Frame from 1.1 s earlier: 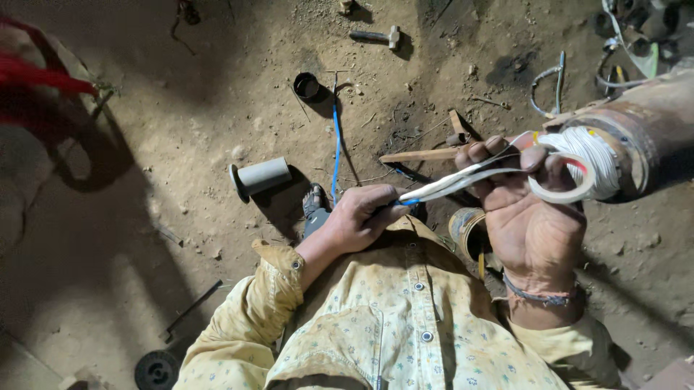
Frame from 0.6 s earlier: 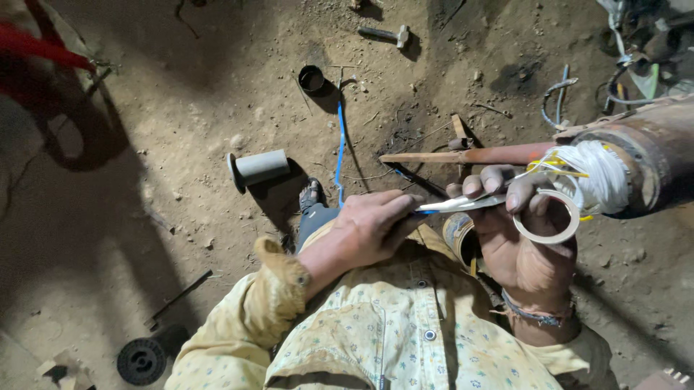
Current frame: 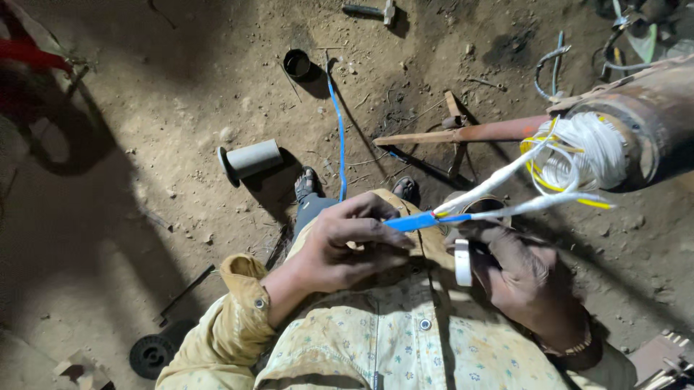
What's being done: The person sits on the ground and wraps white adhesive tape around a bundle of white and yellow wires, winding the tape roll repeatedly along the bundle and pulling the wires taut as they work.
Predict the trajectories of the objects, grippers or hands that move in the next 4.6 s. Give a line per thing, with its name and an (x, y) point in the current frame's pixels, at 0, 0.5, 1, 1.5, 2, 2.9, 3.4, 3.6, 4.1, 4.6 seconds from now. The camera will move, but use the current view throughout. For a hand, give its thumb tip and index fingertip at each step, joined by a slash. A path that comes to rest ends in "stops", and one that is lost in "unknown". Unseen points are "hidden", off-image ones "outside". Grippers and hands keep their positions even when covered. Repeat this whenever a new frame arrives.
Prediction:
white adhesive tape roll: (463, 262) (437, 269) (427, 270) (425, 208) (420, 213) (428, 234) (417, 199) (429, 214) (568, 224) (497, 232)
blue cable with white and yellow wire bundle: (447, 214) (443, 229) (432, 211) (432, 227) (430, 222) (427, 216) (418, 213) (410, 209) (429, 196) (445, 173)
left hand: (392, 258)/(398, 241) (411, 269)/(416, 251) (407, 260)/(403, 243) (403, 244)/(396, 205) (402, 244)/(410, 211) (398, 232)/(403, 209) (403, 227)/(400, 200) (399, 224)/(396, 196) (401, 211)/(399, 203) (438, 189)/(430, 182)
right hand: (464, 257)/(460, 238) (455, 271)/(444, 247) (437, 267)/(432, 251) (432, 203)/(424, 187) (435, 209)/(422, 197) (438, 231)/(428, 208) (440, 212)/(430, 200) (447, 215)/(441, 200) (570, 209)/(549, 198) (505, 231)/(487, 220)

